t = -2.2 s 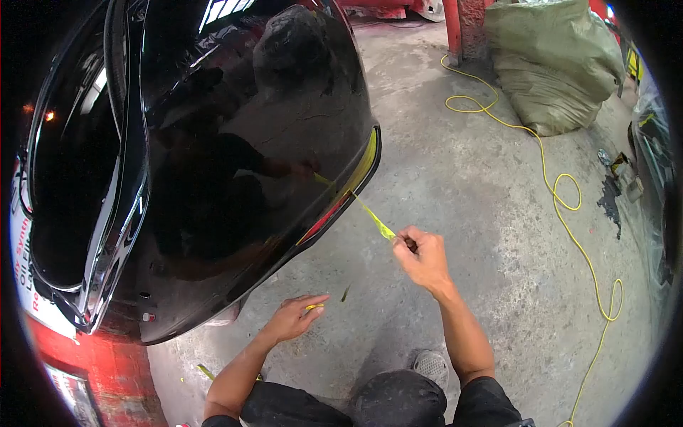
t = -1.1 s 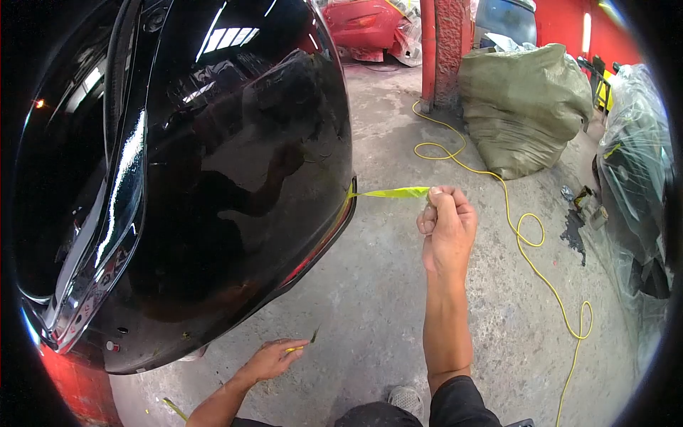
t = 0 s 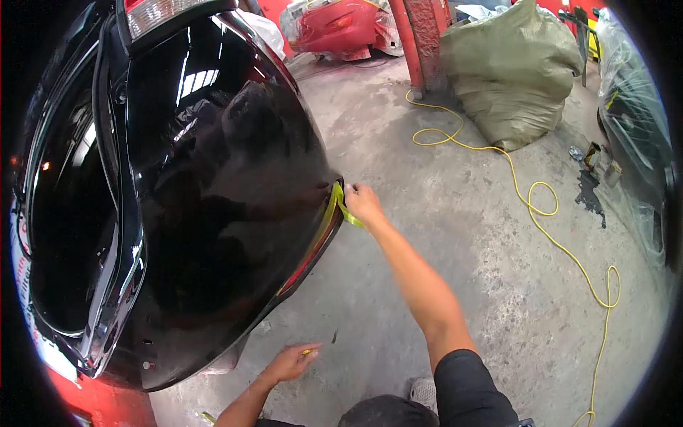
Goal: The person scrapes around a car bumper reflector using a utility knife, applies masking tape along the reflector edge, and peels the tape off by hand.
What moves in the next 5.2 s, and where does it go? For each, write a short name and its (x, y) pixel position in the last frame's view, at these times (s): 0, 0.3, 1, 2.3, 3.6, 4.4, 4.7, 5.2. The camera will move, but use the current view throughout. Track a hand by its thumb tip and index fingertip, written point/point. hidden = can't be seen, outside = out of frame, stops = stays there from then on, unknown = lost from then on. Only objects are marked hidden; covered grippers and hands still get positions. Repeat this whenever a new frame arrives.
yellow utility knife: (308, 351) (308, 352) (306, 349) (310, 351) (312, 352) (305, 352) (294, 347) (303, 344)
yellow-green masking tape: (344, 208) (335, 200) (337, 197) (362, 230) (352, 205) (335, 225) (325, 301) (332, 365)
left hand: (317, 357)/(320, 347) (315, 357)/(319, 347) (312, 352)/(317, 343) (318, 356)/(322, 345) (322, 356)/(322, 346) (314, 355)/(316, 346) (298, 337)/(305, 332) (314, 342)/(316, 343)
right hand: (346, 187)/(352, 189) (341, 190)/(348, 198) (339, 202)/(342, 202) (363, 235)/(368, 235) (367, 180)/(366, 185) (347, 237)/(347, 234) (350, 333)/(347, 328) (369, 391)/(367, 390)

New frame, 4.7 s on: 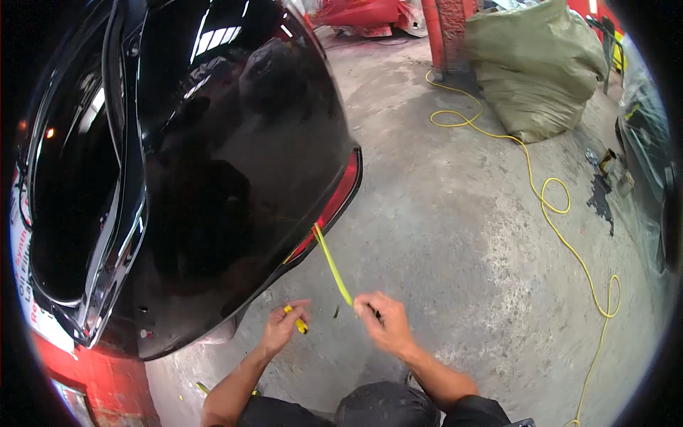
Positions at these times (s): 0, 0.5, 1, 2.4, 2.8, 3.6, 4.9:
yellow utility knife: (297, 319) (307, 317) (329, 344) (324, 308) (388, 307) (459, 277) (363, 298)
yellow-green masking tape: (335, 272) (346, 340) (395, 330) (359, 325) (366, 315) (434, 280) (398, 349)
left hand: (302, 310)/(309, 305) (319, 316)/(321, 317) (342, 343)/(340, 351) (332, 312)/(336, 299) (350, 325)/(350, 310) (341, 308)/(347, 302) unknown
right hand: (359, 308)/(356, 303) (372, 372)/(370, 371) (431, 309)/(425, 315) (354, 335)/(357, 325) (365, 318)/(366, 317) (442, 287)/(443, 287) (345, 307)/(377, 248)

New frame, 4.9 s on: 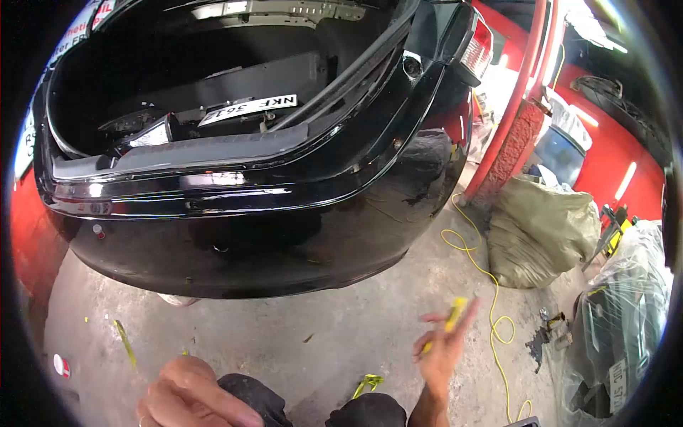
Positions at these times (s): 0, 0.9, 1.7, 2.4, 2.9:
yellow utility knife: (450, 320) (475, 376) (394, 342) (344, 324) (363, 342)
black-framed eyeglasses: hidden hidden (287, 397) (310, 367) outside
left hand: outside outside (231, 424)/(216, 413) outside unknown
right hand: (444, 321)/(464, 300) (557, 396)/(552, 323) (351, 388)/(356, 366) (337, 355)/(333, 349) (436, 400)/(427, 386)

